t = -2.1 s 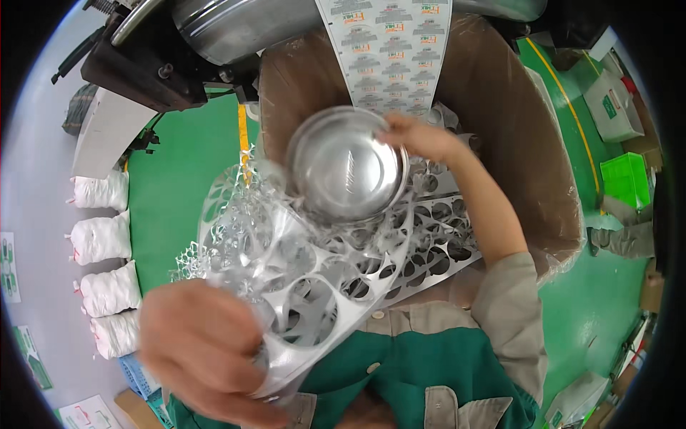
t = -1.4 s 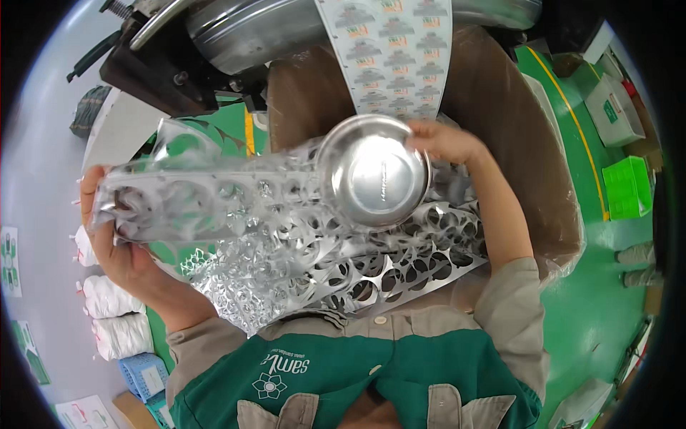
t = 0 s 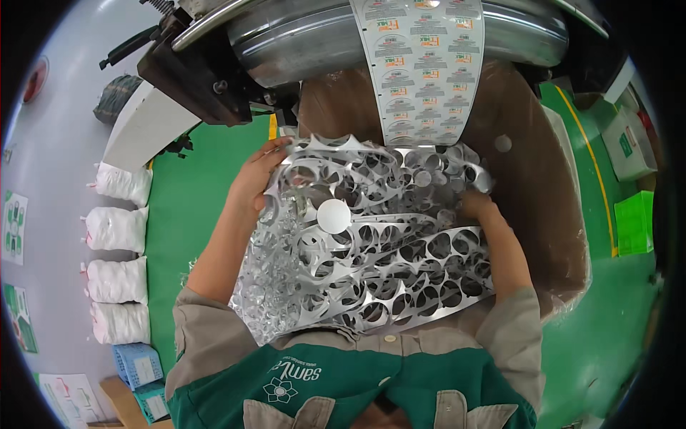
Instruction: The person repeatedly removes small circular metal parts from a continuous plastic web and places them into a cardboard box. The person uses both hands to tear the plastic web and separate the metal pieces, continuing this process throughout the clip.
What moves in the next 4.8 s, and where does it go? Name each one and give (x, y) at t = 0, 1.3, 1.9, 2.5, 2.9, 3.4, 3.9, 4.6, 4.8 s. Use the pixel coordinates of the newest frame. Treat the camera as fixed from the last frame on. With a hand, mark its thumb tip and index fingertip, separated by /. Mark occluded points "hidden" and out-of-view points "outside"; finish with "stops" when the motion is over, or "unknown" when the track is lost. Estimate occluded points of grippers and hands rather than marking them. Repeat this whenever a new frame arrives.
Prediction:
stainless steel bowl: (442, 202) (444, 204) (410, 192) (383, 156) (450, 213) (399, 215) (447, 195) (426, 212) (452, 210)
perforated silver foil web: (343, 236) (364, 224) (322, 257) (319, 280) (307, 257) (288, 269) (355, 259) (357, 243) (363, 241)
left hand: (284, 151)/(290, 139) (298, 138)/(300, 126) (126, 245)/(139, 221) (158, 205)/(168, 166) (144, 214)/(146, 183) (95, 240)/(96, 216) (262, 200)/(255, 160) (291, 152)/(298, 146) (299, 156)/(308, 155)
right hand: (454, 204)/(460, 192) (460, 205)/(465, 199) (429, 194)/(434, 181) (469, 142)/(437, 123) (447, 215)/(448, 208) (427, 180)/(418, 187) (440, 183)/(447, 166) (435, 215)/(442, 200) (447, 210)/(443, 195)

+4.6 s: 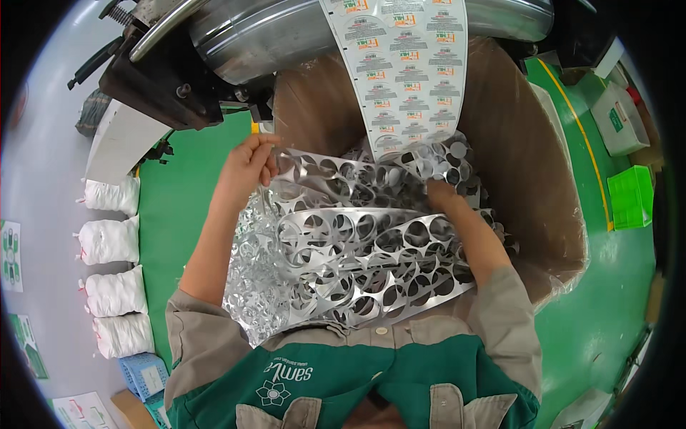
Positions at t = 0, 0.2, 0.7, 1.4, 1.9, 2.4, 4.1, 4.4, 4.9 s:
stainless steel bowl: (416, 195) (442, 193) (438, 195) (426, 184) (406, 118) (431, 175) (411, 110) (413, 200) (364, 99)
perforated silver foil web: (343, 236) (350, 233) (353, 239) (334, 230) (304, 251) (306, 244) (339, 225) (328, 232) (341, 261)
left hand: (267, 146)/(274, 139) (276, 149)/(286, 147) (287, 154)/(293, 147) (139, 137)/(148, 101) (155, 122)/(185, 71) (75, 165)/(97, 101) (273, 141)/(275, 123) (255, 149)/(259, 125) (246, 245)/(275, 239)
right hand: (425, 198)/(431, 182) (437, 193)/(432, 177) (442, 176)/(457, 176) (437, 186)/(443, 178) (479, 113)/(444, 101) (434, 171)/(427, 150) (450, 116)/(449, 102) (413, 186)/(426, 167) (482, 76)/(437, 70)

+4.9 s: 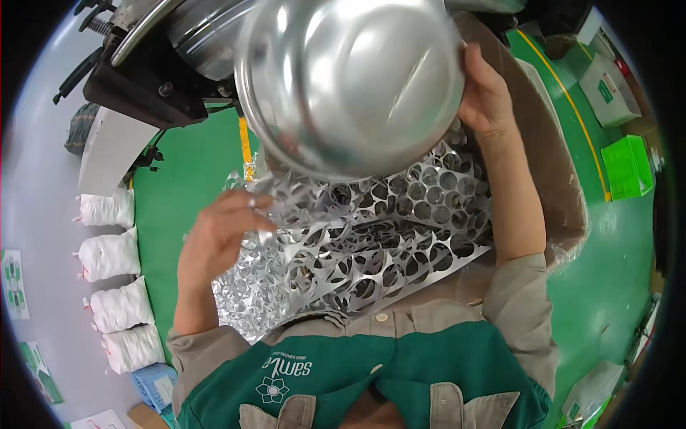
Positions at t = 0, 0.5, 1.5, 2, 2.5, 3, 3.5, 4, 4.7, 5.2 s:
stainless steel bowl: (349, 77) (398, 162) (437, 73) (424, 155) (375, 56) (409, 156) (429, 181) (445, 147) (419, 121) (370, 84)
perforated silver foil web: (338, 241) (333, 230) (327, 234) (359, 240) (340, 221) (356, 238) (311, 221) (332, 227) (346, 213) (347, 236)
left hand: (241, 232)/(269, 223) (207, 238)/(221, 225) (212, 258)/(222, 251) (331, 262)/(348, 219) (238, 212)/(262, 205) (313, 244)/(315, 187) (207, 202)/(214, 180) (227, 179)/(228, 155) (266, 234)/(260, 209) (269, 289)/(272, 276)
right hand: (464, 46)/(419, 45) (401, 170)/(398, 147) (481, 84)/(450, 76) (417, 153)/(420, 130) (463, 46)/(426, 40) (399, 161)/(393, 134) (418, 154)/(422, 138) (416, 121)/(403, 115) (453, 117)/(449, 122) (435, 59)/(414, 50)

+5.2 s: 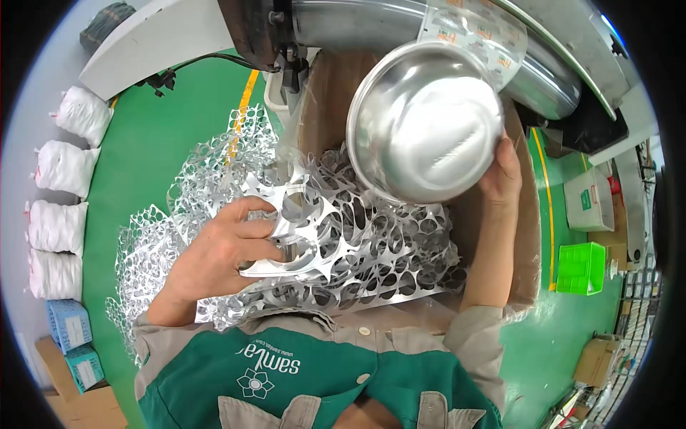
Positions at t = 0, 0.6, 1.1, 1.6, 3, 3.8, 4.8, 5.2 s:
stainless steel bowl: (426, 122) (432, 221) (500, 186) (502, 191) (437, 174) (400, 192) (433, 226) (423, 197)
perforated silver foil web: (327, 241) (322, 236) (371, 235) (355, 250) (334, 242) (328, 256) (340, 246) (349, 239)
left hand: (266, 270)/(278, 258) (140, 189)/(148, 151) (450, 191)/(450, 185) (409, 212)/(410, 208) (351, 218)/(348, 213) (347, 219)/(355, 215) (344, 174)/(353, 172) (350, 193)/(358, 195)
right hand: (489, 132)/(473, 115) (431, 211)/(431, 189) (499, 187)/(514, 179) (506, 197)/(517, 183) (480, 169)/(471, 152) (439, 179)/(427, 175) (440, 221)/(437, 205) (430, 191)/(445, 193)

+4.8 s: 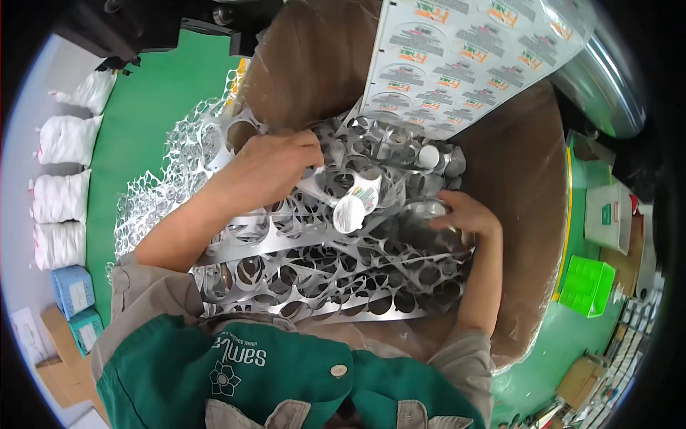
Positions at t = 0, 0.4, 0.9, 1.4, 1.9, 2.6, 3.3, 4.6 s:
stainless steel bowl: (429, 227) (426, 184) (494, 148) (414, 204) (386, 220) (397, 193) (403, 200) (420, 206)
perforated silver foil web: (316, 236) (328, 230) (317, 224) (345, 223) (365, 264) (317, 235) (348, 251) (317, 228)
left hand: (300, 167)/(313, 165) (308, 192)/(318, 196) (314, 137)/(322, 131) (324, 122)/(328, 118) (280, 224)/(304, 228) (260, 271)/(270, 267) (266, 223)/(273, 216) (197, 192)/(220, 204)
right hand: (437, 224)/(439, 201) (435, 179)/(453, 182) (566, 190)/(555, 153) (420, 230)/(422, 204) (388, 199)/(401, 182) (401, 186)/(412, 173) (412, 209)/(417, 204) (430, 210)/(444, 195)

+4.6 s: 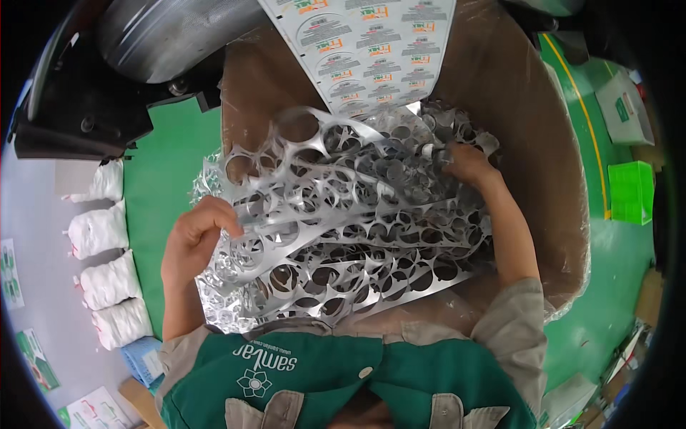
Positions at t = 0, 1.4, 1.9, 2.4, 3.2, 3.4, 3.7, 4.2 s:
stainless steel bowl: (431, 172) (419, 179) (421, 183) (396, 118) (368, 125) (398, 99) (404, 173) (406, 158)
perforated silver foil web: (327, 225) (297, 237) (279, 255) (317, 257) (330, 266) (341, 243) (345, 247) (321, 262)
left hand: (214, 230)/(234, 233) (99, 283)/(81, 242) unknown
right hand: (441, 172)/(451, 152) (434, 180)/(432, 159) (419, 166)/(427, 139) (424, 117)/(428, 96) (470, 109)/(434, 92) (453, 101)/(440, 101) (423, 175)/(427, 156) (413, 158)/(427, 143)

